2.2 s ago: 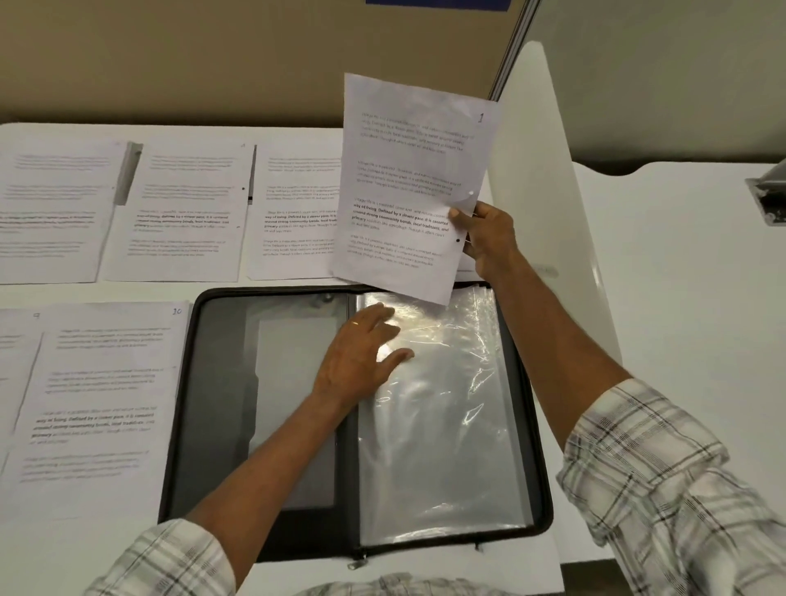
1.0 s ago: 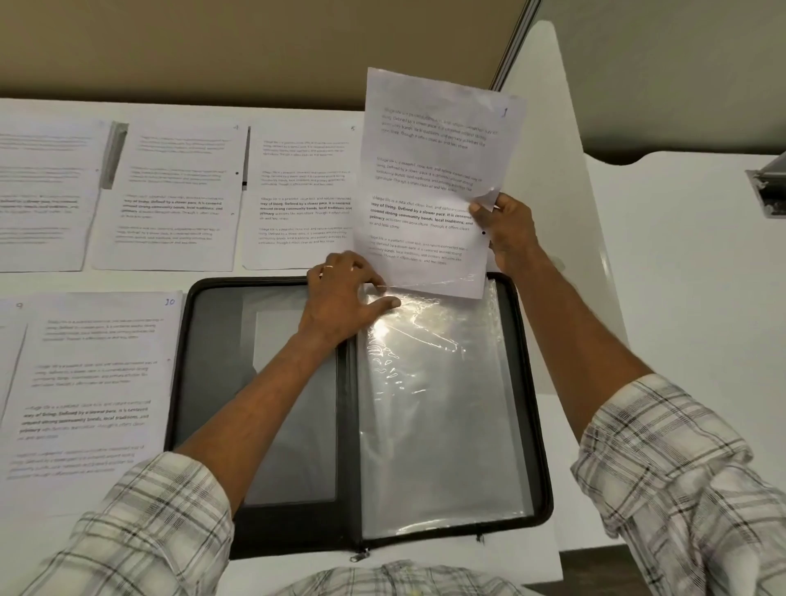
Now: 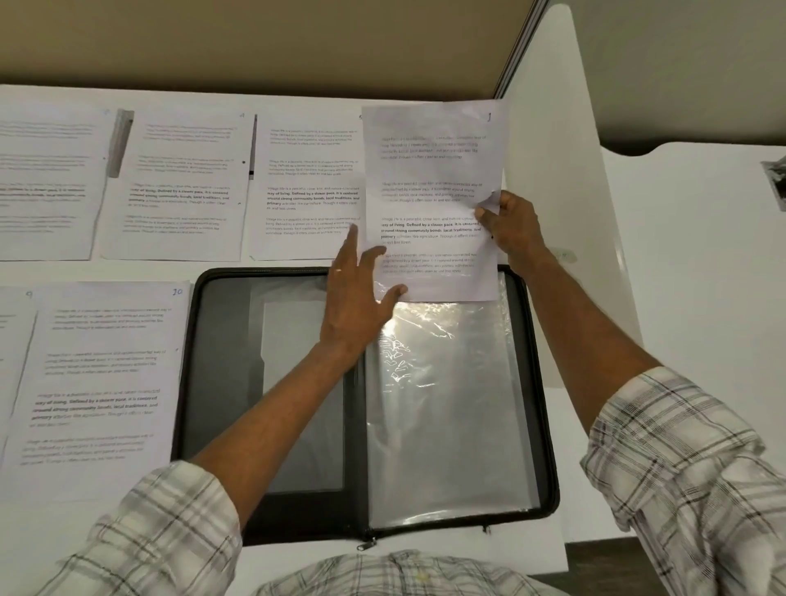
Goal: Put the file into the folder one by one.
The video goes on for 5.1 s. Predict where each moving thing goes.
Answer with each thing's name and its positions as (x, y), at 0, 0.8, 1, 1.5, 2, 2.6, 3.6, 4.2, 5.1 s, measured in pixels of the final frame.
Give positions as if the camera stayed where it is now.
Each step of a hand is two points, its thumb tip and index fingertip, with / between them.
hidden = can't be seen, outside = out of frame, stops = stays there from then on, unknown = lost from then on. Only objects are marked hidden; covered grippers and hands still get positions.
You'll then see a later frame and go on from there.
printed sheet numbered 1: (434, 203) (434, 231) (434, 242) (431, 256) (438, 283) (436, 280) (434, 301) (438, 337) (440, 342)
left hand: (405, 289)/(385, 256) (437, 359)/(415, 311) (436, 351)/(413, 304) (434, 350)/(415, 309) (443, 353)/(422, 308) (450, 366)/(430, 322) (447, 365)/(425, 320) (450, 375)/(425, 328) (455, 397)/(428, 348)
right hand: (474, 212)/(476, 203) (472, 236)/(468, 226) (473, 248)/(470, 238) (448, 189)/(462, 176) (470, 237)/(465, 221) (426, 208)/(418, 202) (418, 232)/(412, 234) (415, 268)/(409, 264) (418, 278)/(418, 250)

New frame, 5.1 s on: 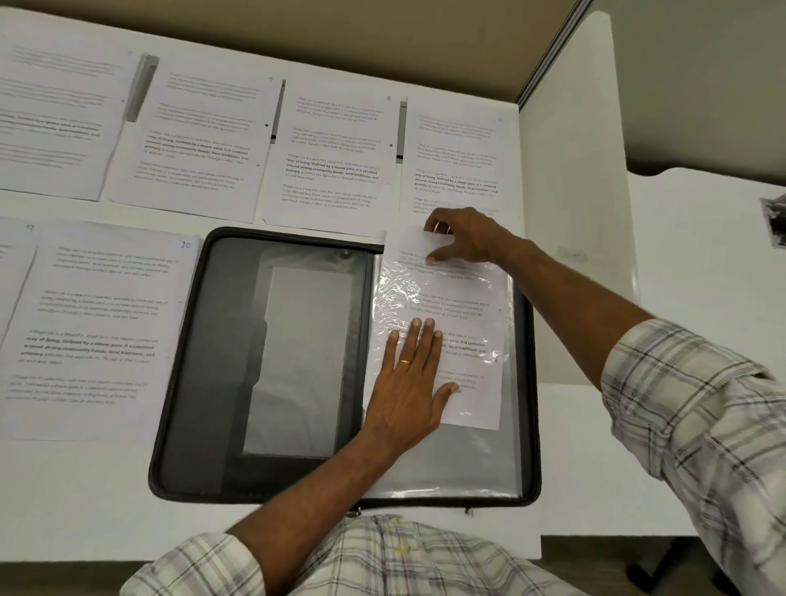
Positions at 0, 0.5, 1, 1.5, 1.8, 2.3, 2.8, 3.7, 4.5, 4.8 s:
printed sheet numbered 1: (442, 328) (443, 337) (441, 334) (439, 330) (443, 344) (441, 351) (440, 367) (443, 377) (437, 382) (370, 359)
clear plastic sleeve: (445, 375) (445, 375) (445, 375) (445, 375) (445, 375) (445, 375) (445, 375) (443, 374) (443, 379) (373, 360)
left hand: (452, 381)/(431, 331) (453, 379)/(431, 327) (442, 387)/(419, 336) (444, 385)/(422, 333) (448, 386)/(426, 335) (449, 386)/(426, 334) (446, 389)/(421, 336) (452, 411)/(426, 353) (430, 367)/(425, 340) (373, 352)/(370, 319)
right hand: (429, 262)/(431, 235) (421, 280)/(426, 240) (418, 250)/(416, 249) (408, 271)/(417, 255) (413, 271)/(424, 267) (401, 258)/(413, 266) (405, 274)/(404, 266) (437, 284)/(459, 272) (472, 279)/(480, 258) (390, 261)/(390, 243)

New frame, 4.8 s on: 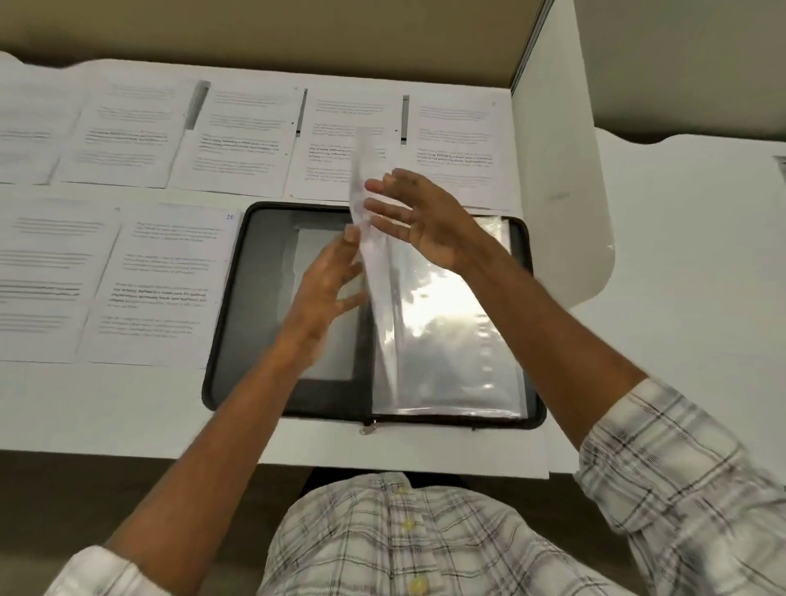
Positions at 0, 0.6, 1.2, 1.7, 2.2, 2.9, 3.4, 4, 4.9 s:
printed sheet numbered 1: (377, 289) (312, 315) stops
printed sheet numbered 2: (25, 130) (25, 130) (25, 130) (25, 130) (25, 130) (19, 127) outside (100, 211) (401, 269)
clear plastic sleeve: (376, 278) (311, 308) stops
left hand: (366, 239)/(368, 232) (267, 309)/(254, 266) (217, 276)/(213, 241) (36, 198)/(19, 168) outside outside outside (36, 238)/(52, 224) (336, 287)/(344, 279)
right hand: (383, 187)/(386, 181) (313, 335)/(320, 302) (249, 268)/(257, 237) (94, 194)/(98, 156) (2, 149)/(12, 126) (56, 157)/(74, 136) (40, 142)/(49, 126) (163, 251)/(177, 239) (459, 305)/(465, 297)

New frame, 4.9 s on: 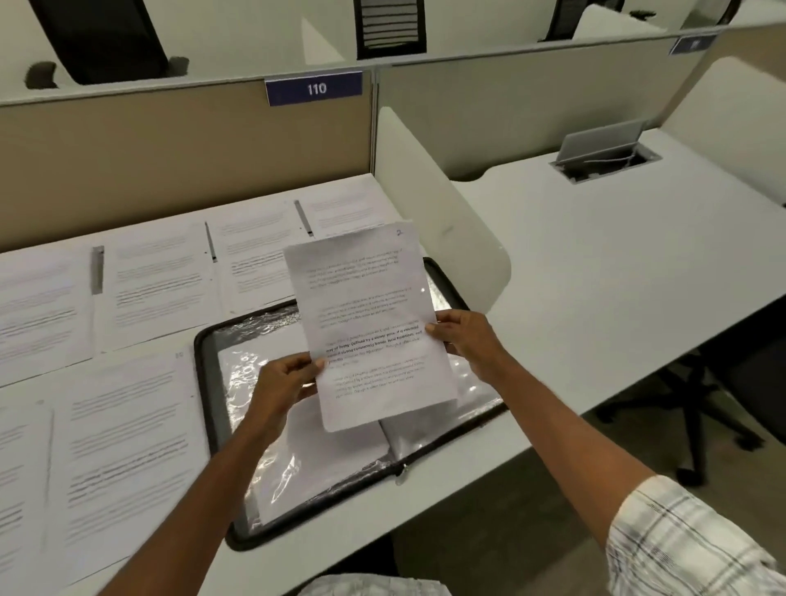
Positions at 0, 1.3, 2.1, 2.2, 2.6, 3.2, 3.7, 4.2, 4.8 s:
printed sheet numbered 2: (368, 326) (353, 201) (347, 194) (350, 193) (351, 189) (348, 211) (356, 197) (355, 197) (366, 212)
clear plastic sleeve: (436, 387) (436, 387) (418, 365) stops
left hand: (322, 365)/(325, 356) (379, 317)/(368, 299) (379, 294)/(369, 295) (374, 296)/(370, 296) (376, 292)/(370, 281) (373, 281)/(365, 278) (366, 279)/(363, 280) (373, 288)/(374, 290) (363, 280)/(366, 279)
right hand: (427, 331)/(426, 324) (387, 220)/(387, 217) (378, 227)/(375, 217) (378, 226)/(376, 215) (378, 223)/(376, 211) (382, 227)/(380, 217) (385, 212)/(384, 204) (383, 217)/(379, 210) (398, 225)/(392, 215)

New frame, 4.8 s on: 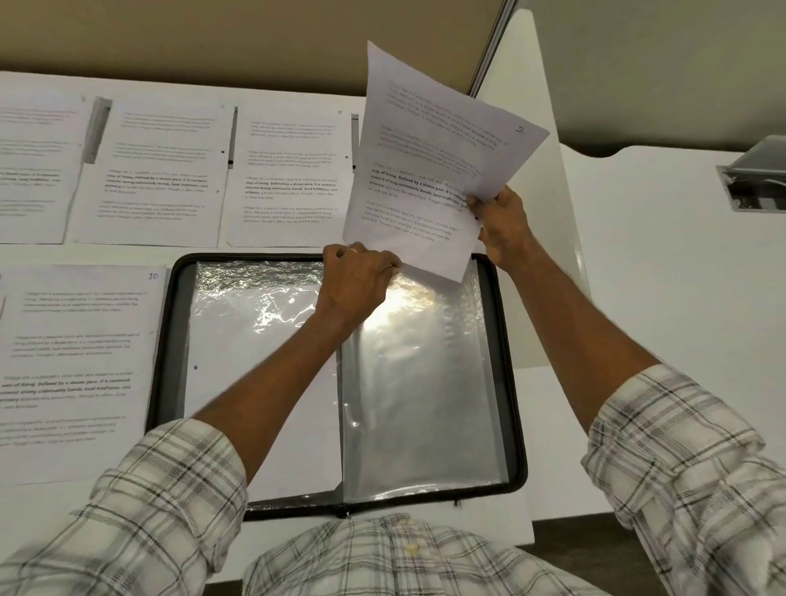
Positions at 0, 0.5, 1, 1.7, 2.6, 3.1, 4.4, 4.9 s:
printed sheet numbered 2: (431, 171) (428, 173) (414, 175) (409, 178) (411, 184) (412, 184) (407, 211) (403, 241)
left hand: (391, 265)/(395, 263) (392, 278)/(370, 263) (383, 272)/(368, 265) (381, 290)/(359, 266) (375, 265)/(365, 261) (373, 273)/(362, 260) (415, 327)/(401, 288) (429, 348)/(412, 302)
right hand: (466, 204)/(465, 186) (463, 203)/(466, 184) (461, 196)/(461, 182) (454, 201)/(454, 189) (453, 206)/(451, 191) (449, 210)/(450, 195) (433, 225)/(435, 209) (433, 256)/(430, 238)

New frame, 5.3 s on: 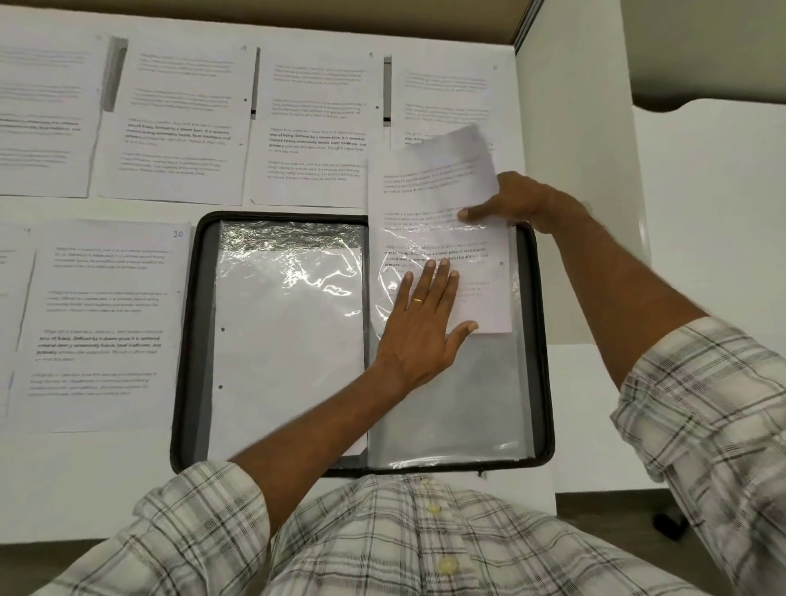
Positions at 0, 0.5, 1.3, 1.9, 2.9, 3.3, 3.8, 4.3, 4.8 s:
printed sheet numbered 2: (438, 237) (441, 259) (441, 296) (444, 327) (447, 349) (443, 367) (280, 359) (289, 361) (289, 361)
clear plastic sleeve: (447, 344) (447, 344) (447, 344) (447, 344) (449, 341) (442, 358) (278, 350) (288, 351) (288, 351)
left hand: (468, 320)/(447, 272) (452, 321)/(434, 273) (459, 326)/(440, 278) (458, 341)/(438, 292) (465, 360)/(442, 310) (434, 311)/(417, 271) (237, 336)/(193, 259) (265, 402)/(253, 358) (158, 346)/(148, 297)
right hand: (463, 212)/(461, 194) (473, 195)/(474, 178) (430, 216)/(425, 214) (422, 240)/(418, 226) (467, 254)/(471, 225) (411, 214)/(411, 177) (305, 313)/(306, 276) (286, 407)/(294, 358) (196, 337)/(211, 282)

